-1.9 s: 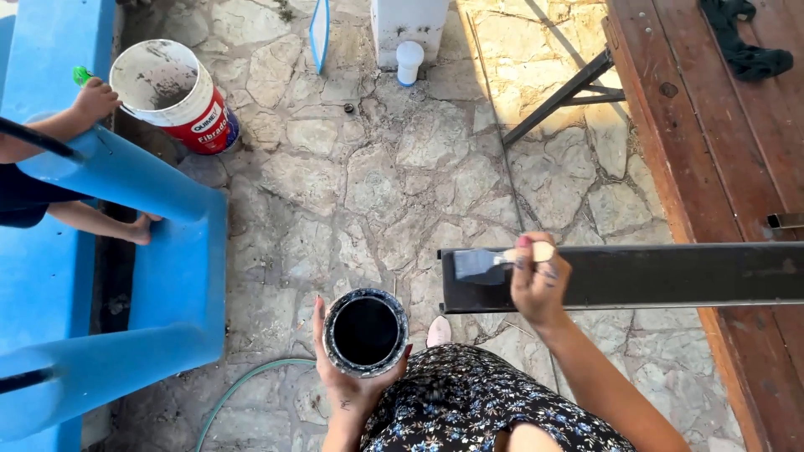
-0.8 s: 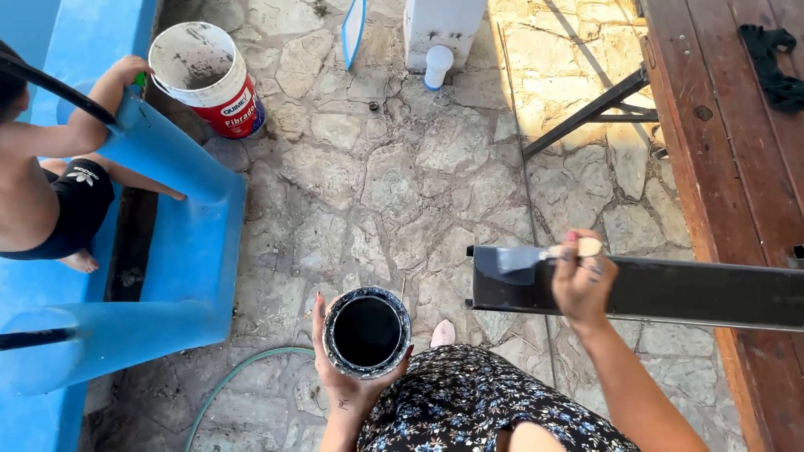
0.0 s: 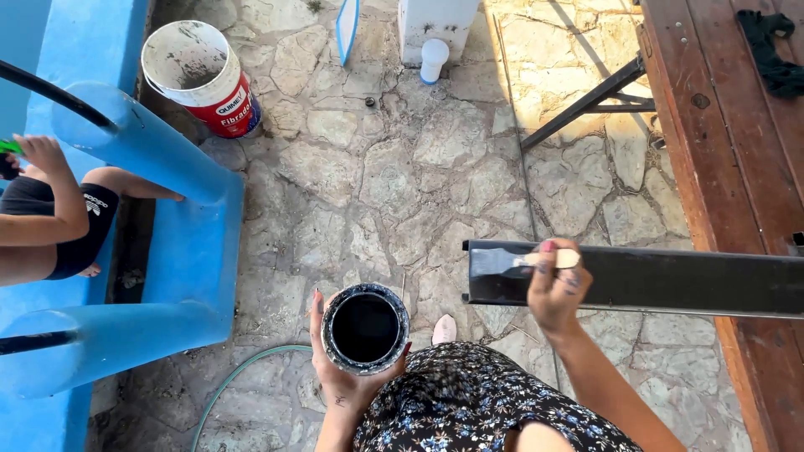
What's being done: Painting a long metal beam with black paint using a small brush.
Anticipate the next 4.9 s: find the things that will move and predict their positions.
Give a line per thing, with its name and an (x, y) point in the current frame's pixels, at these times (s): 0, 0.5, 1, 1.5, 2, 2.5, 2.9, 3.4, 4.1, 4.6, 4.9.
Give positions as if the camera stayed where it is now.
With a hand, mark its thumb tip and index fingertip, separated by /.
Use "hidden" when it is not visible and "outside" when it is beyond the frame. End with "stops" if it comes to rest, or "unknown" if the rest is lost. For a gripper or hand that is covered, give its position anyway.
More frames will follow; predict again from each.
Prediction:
small paintbrush with wooden handle: (524, 260) (554, 276) (524, 292) (550, 297) (542, 287) (556, 298) (565, 303) (641, 310) (545, 302) (595, 310) (688, 307)
open can of black paint: (364, 329) (360, 330) (371, 327) (366, 326) (370, 321) (367, 315) (371, 319) (372, 314) stops
left hand: (405, 348)/(313, 300) (401, 347)/(310, 302) (407, 349)/(318, 294) (407, 347)/(319, 292) (408, 344)/(321, 286) (407, 337)/(321, 280) (410, 341)/(324, 279) (410, 338)/(328, 279) (417, 341)/(338, 278) stops
right hand: (552, 250)/(544, 250) (568, 267)/(561, 268) (548, 282)/(541, 282) (577, 290)/(569, 288) (574, 278)/(566, 277) (580, 291)/(573, 289) (588, 296)/(583, 293) (657, 303)/(653, 300) (575, 298)/(567, 297) (616, 307)/(611, 303) (734, 304)/(726, 296)

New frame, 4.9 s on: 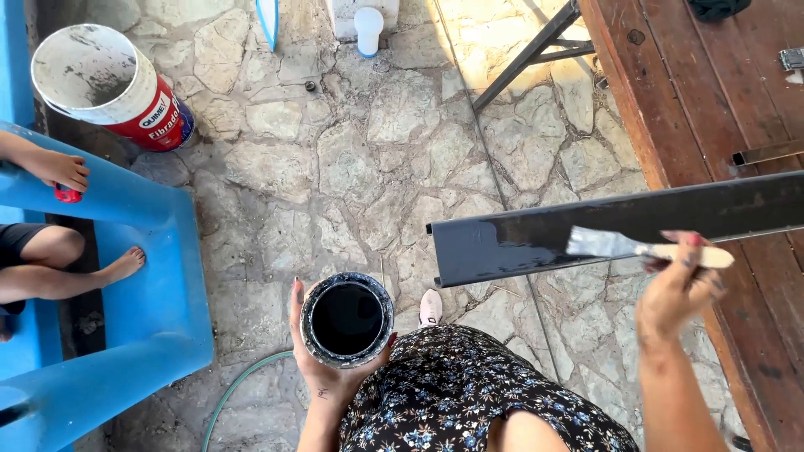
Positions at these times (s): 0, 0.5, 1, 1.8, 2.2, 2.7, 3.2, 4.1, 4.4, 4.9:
small paintbrush with wooden handle: (648, 250) (579, 223) (565, 216) (534, 212) (515, 216) (577, 204) (594, 212) (601, 241) (572, 260) (576, 279)
right hand: (689, 240)/(681, 232) (607, 209)/(590, 217) (593, 201)/(580, 206) (565, 195)/(553, 196) (543, 199)/(533, 199) (586, 185)/(574, 190) (605, 192)/(589, 201) (611, 230)/(597, 235) (578, 252)/(570, 250) (593, 272)/(582, 275)

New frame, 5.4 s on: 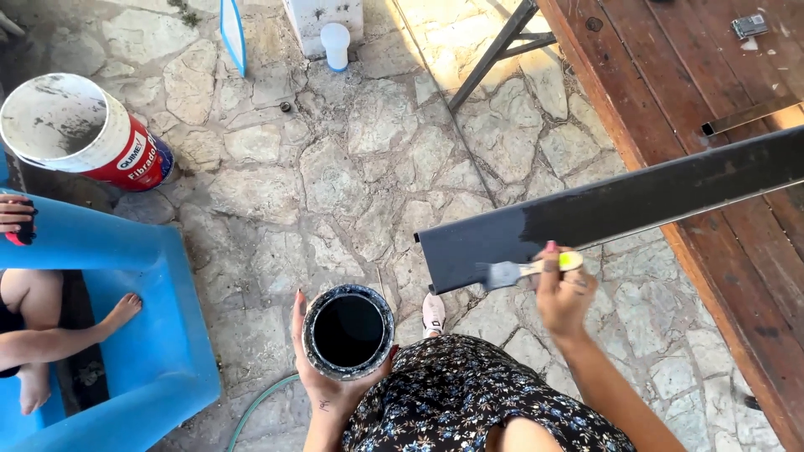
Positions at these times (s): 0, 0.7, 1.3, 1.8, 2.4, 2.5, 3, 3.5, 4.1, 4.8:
small paintbrush with wooden handle: (533, 267) (507, 270) (545, 257) (519, 259) (506, 231) (480, 223) (479, 208) (559, 190) (610, 185) (559, 238)
open can of black paint: (348, 331) (335, 333) (335, 337) (338, 339) (343, 337) (347, 333) (351, 336) (367, 332) (412, 322) (452, 345)
left hand: (391, 350)/(299, 302) (378, 355)/(285, 299) (380, 356)/(288, 309) (386, 357)/(290, 314) (390, 354)/(293, 311) (393, 351)/(296, 309) (398, 349)/(297, 310) (416, 342)/(315, 309) (459, 331)/(365, 307) (495, 355)/(400, 330)
right hand: (554, 254)/(545, 258) (538, 258)/(528, 257) (556, 249)/(547, 248) (536, 250)/(523, 252) (531, 216)/(522, 217) (503, 212)/(496, 211) (495, 189)/(488, 192) (571, 170)/(558, 181) (635, 169)/(619, 175) (582, 223)/(569, 223)

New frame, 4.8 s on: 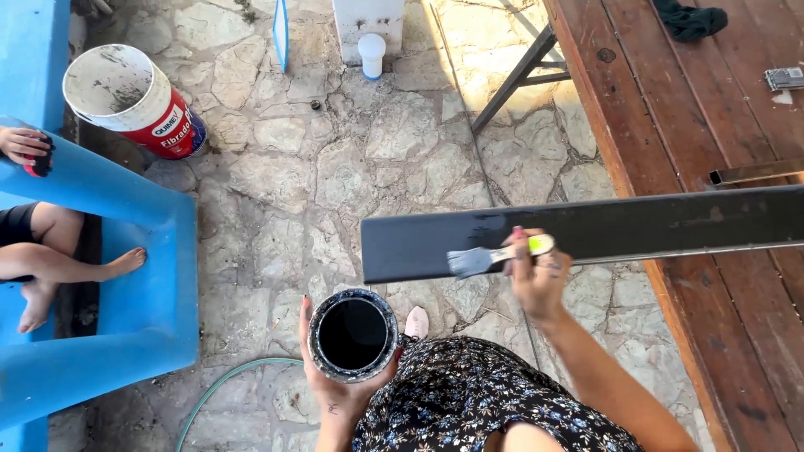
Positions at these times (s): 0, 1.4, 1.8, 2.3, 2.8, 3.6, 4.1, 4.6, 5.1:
small paintbrush with wooden handle: (501, 254) (519, 390) (573, 323) (571, 219) (553, 220) (523, 212) (564, 209) (574, 215) (517, 240)
open can of black paint: (353, 334) (439, 398) (486, 351) (481, 305) (409, 299) (355, 306) (340, 308) (348, 301) (353, 305)
left hand: (397, 354)/(304, 307) (463, 424)/(382, 354) (503, 384)/(429, 307) (520, 323)/(423, 275) (453, 315)/(351, 274) (401, 323)/(301, 280) (387, 321)/(288, 283) (390, 317)/(297, 278) (396, 323)/(303, 279)
right hand: (525, 241)/(515, 240) (551, 374)/(528, 380) (622, 292)/(599, 312) (605, 196)/(586, 212) (584, 202)/(572, 208) (553, 195)/(541, 199) (579, 190)/(566, 198) (593, 201)/(579, 208) (546, 224)/(535, 226)

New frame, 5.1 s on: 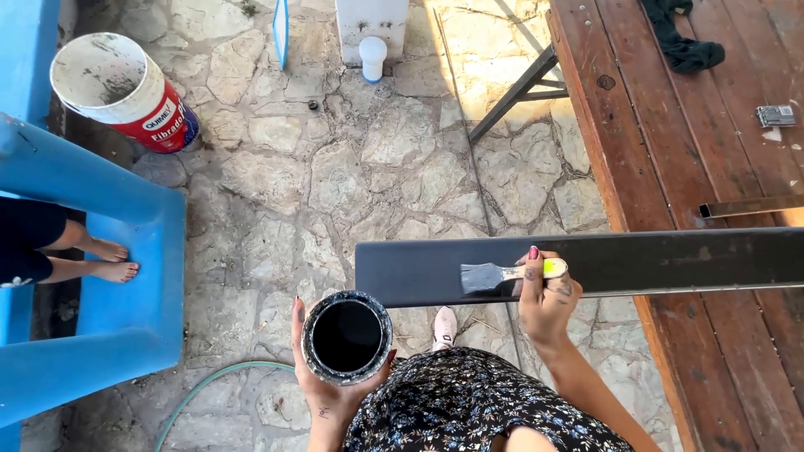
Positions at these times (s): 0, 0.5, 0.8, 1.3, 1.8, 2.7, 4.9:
small paintbrush with wooden handle: (514, 272) (575, 285) (521, 292) (591, 312) (543, 321) (526, 318) (560, 221)
open can of black paint: (347, 336) (336, 347) (333, 341) (322, 338) (307, 351) (277, 337) (344, 323)
left hand: (389, 356)/(297, 309) (380, 366)/(289, 312) (378, 361)/(283, 307) (372, 358)/(283, 306) (361, 373)/(287, 312) (325, 365)/(234, 296) (396, 344)/(302, 291)
right hand: (543, 259)/(532, 259) (588, 272)/(578, 274) (547, 283)/(538, 283) (603, 303)/(593, 304) (570, 319)/(561, 316) (552, 322)/(544, 316) (581, 211)/(567, 211)

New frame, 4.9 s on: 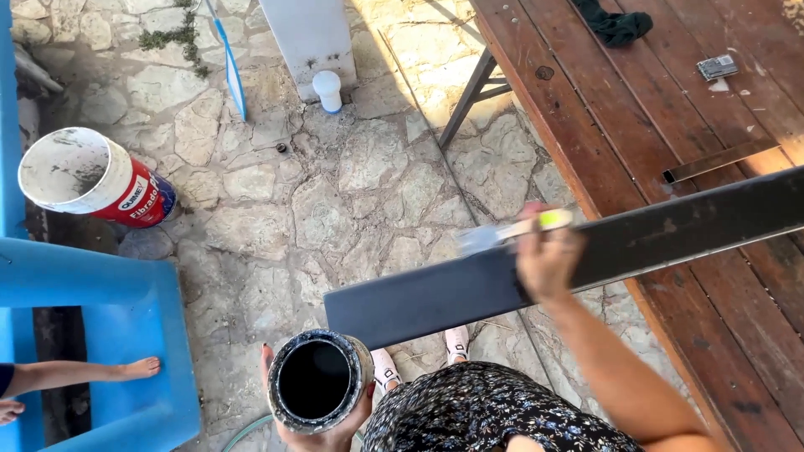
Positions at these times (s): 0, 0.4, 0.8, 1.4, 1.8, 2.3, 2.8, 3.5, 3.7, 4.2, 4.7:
small paintbrush with wooden handle: (515, 229) (617, 216) (622, 226) (558, 256) (546, 268) (582, 275) (566, 283) (629, 286) (694, 274) (606, 262) (639, 280)
open can of black paint: (318, 380) (314, 387) (332, 374) (357, 371) (350, 382) (341, 384) (346, 376) (378, 371) (392, 372) (428, 383) (420, 380)
left hand: (375, 389)/(269, 359) (368, 392)/(262, 364) (385, 382)/(288, 349) (409, 383)/(309, 347) (404, 388)/(296, 357) (394, 390)/(288, 357) (399, 390)/(298, 351) (431, 383)/(331, 343) (445, 382)/(346, 346) (480, 380)/(382, 364) (472, 383)/(369, 358)
right hand: (531, 215)/(520, 216) (626, 195)/(607, 209) (636, 209)/(627, 217) (581, 241)/(564, 247) (568, 255)/(553, 259) (607, 263)/(594, 264) (590, 270)/(577, 272) (646, 278)/(638, 276) (719, 264)/(697, 268) (622, 260)/(611, 255) (645, 273)/(633, 275)

